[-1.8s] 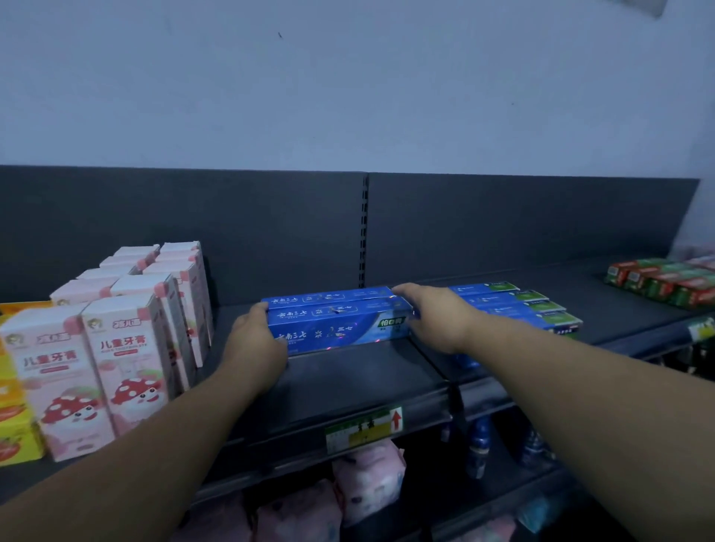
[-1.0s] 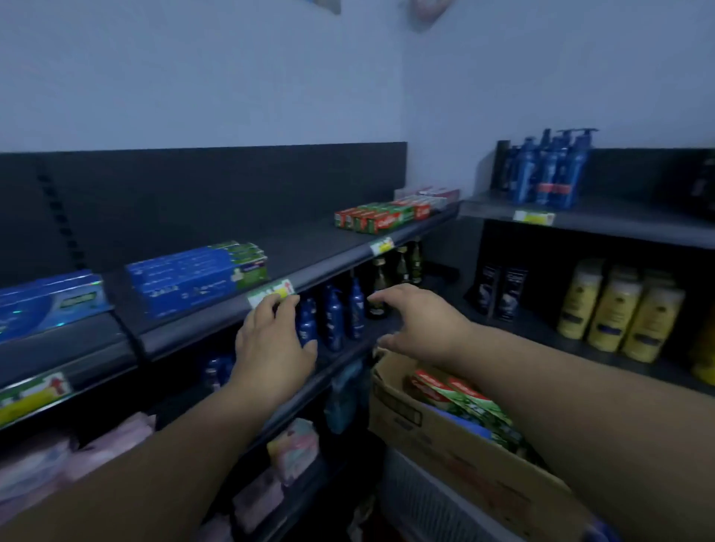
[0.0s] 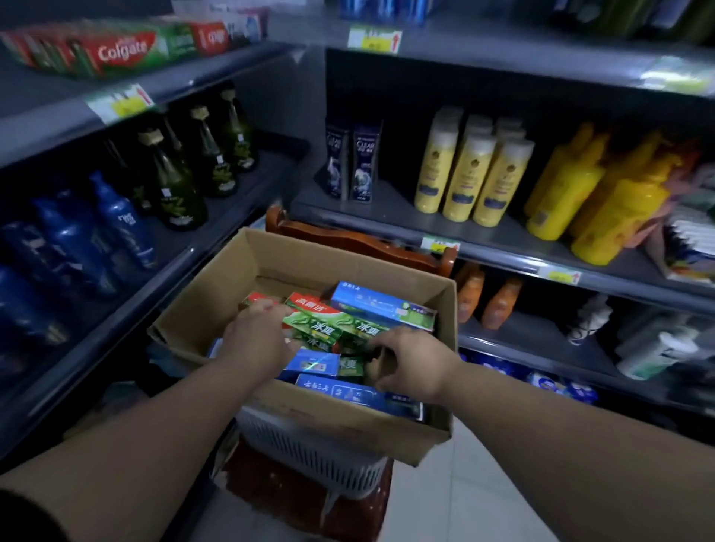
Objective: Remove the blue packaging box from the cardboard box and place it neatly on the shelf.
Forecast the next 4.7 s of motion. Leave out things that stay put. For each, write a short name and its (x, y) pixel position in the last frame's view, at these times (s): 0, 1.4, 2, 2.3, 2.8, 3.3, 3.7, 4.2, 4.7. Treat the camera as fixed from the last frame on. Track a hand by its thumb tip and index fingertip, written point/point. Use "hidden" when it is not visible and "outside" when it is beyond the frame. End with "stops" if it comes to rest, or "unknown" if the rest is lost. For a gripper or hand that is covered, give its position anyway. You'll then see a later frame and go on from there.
blue toothpaste box with light-blue end: (293, 360) (250, 276) hidden hidden hidden hidden hidden hidden hidden
blue toothpaste box with green end: (357, 396) (366, 281) outside hidden hidden hidden hidden hidden hidden
left hand: (300, 343)/(291, 310) (242, 258)/(254, 250) unknown
right hand: (376, 386)/(368, 337) (374, 281)/(368, 268) outside unknown

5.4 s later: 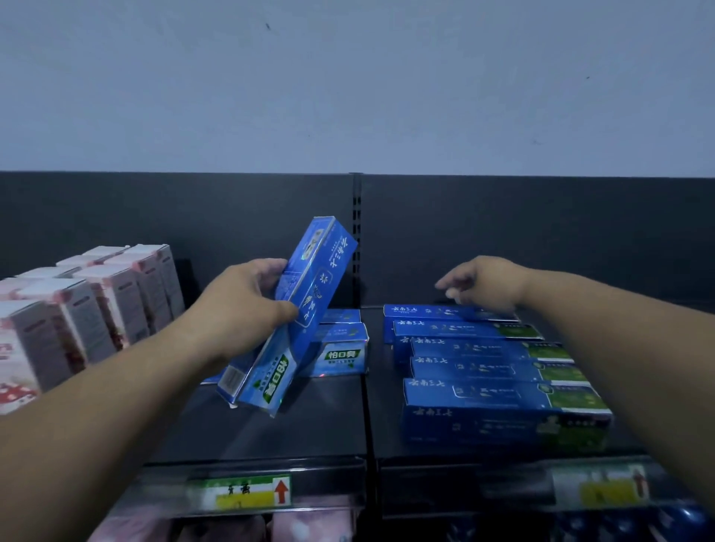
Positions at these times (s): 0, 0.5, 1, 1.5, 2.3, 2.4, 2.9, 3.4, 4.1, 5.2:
blue toothpaste box with light-blue end: (293, 315) (260, 325) (249, 326) (231, 297) (273, 336) (263, 339) (251, 313) (241, 307) (242, 329) (276, 368)
left hand: (294, 311)/(303, 267) (251, 337)/(273, 275) (231, 324)/(234, 268) (231, 331)/(225, 280) (180, 231)/(211, 241) (184, 225)/(218, 249) (196, 310)/(217, 344) (188, 342)/(173, 305) (219, 270)/(209, 225) (214, 308)/(217, 312)
right hand: (452, 297)/(438, 291) (304, 252)/(305, 248) (268, 230)/(299, 242) (265, 212)/(269, 229) (226, 306)/(229, 256) (214, 310)/(214, 260) (281, 328)/(254, 253) (311, 314)/(306, 267) (233, 310)/(243, 295) (318, 310)/(347, 296)

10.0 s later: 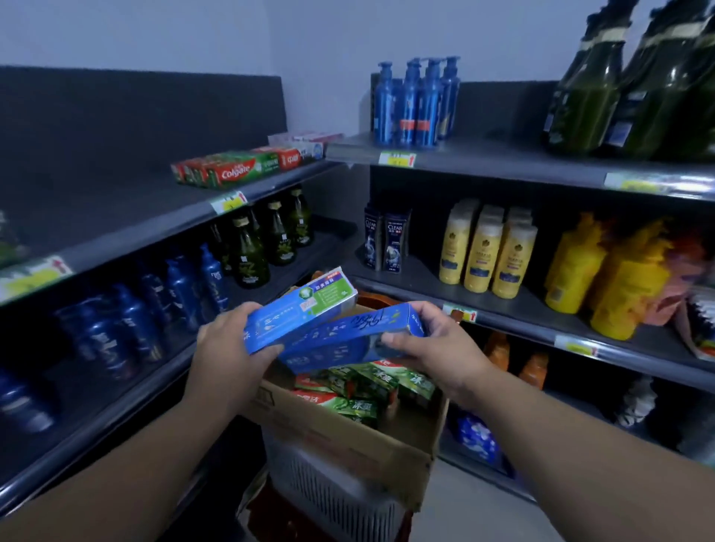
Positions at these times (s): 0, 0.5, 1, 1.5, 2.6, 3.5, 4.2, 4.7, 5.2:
blue toothpaste box with light-blue end: (352, 339) (163, 281) outside outside outside outside outside outside hidden
blue toothpaste box with green end: (297, 311) outside hidden hidden hidden outside outside outside outside
left hand: (277, 346)/(262, 309) (9, 277)/outside outside unknown
right hand: (383, 341)/(390, 320) (232, 229)/(230, 217) outside outside outside outside outside outside (86, 248)/(105, 213)

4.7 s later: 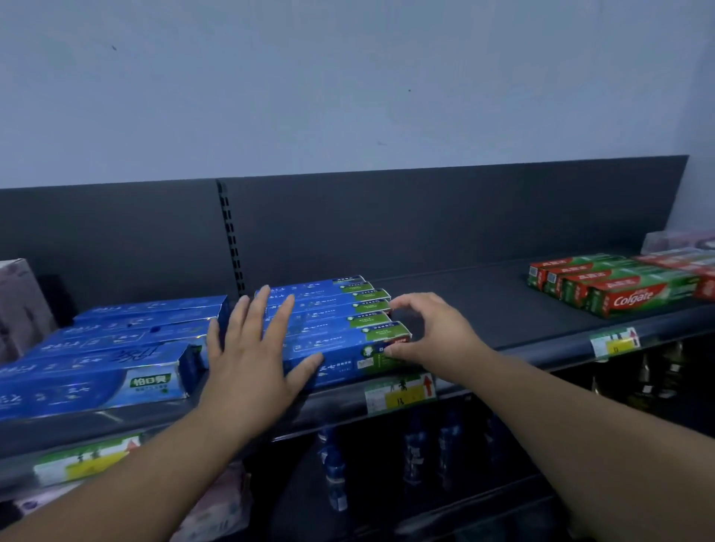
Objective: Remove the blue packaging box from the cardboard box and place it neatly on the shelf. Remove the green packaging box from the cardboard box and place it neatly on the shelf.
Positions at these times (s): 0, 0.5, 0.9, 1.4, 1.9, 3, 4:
blue toothpaste box with green end: (341, 355) (354, 362) stops
left hand: (321, 344)/(286, 285) (469, 402)/(453, 330) outside/(616, 470) outside outside outside outside/(662, 508)
right hand: (384, 345)/(387, 305) (473, 393)/(497, 348) outside outside outside outside outside

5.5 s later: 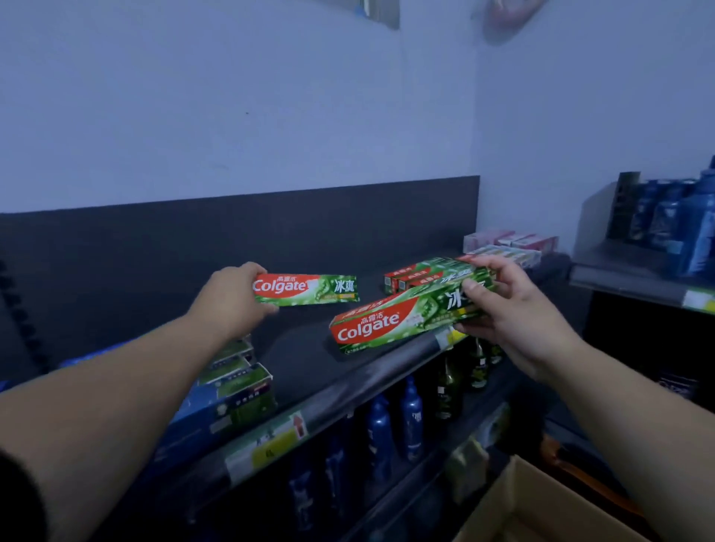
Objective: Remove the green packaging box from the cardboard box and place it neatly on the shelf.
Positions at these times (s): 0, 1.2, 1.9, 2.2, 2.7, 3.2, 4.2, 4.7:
green and red Colgate box: (304, 289) (317, 297) (327, 284) (324, 301) hidden hidden hidden hidden
green and red Colgate box: (411, 312) (334, 311) (333, 309) (342, 316) hidden hidden hidden hidden
left hand: (278, 309)/(267, 277) (303, 311)/(300, 302) (333, 294)/(324, 281) (446, 352)/(434, 329) outside outside outside outside
right hand: (461, 283)/(463, 265) (306, 330)/(359, 273) (353, 330)/(381, 278) (474, 396)/(502, 333) outside outside outside outside

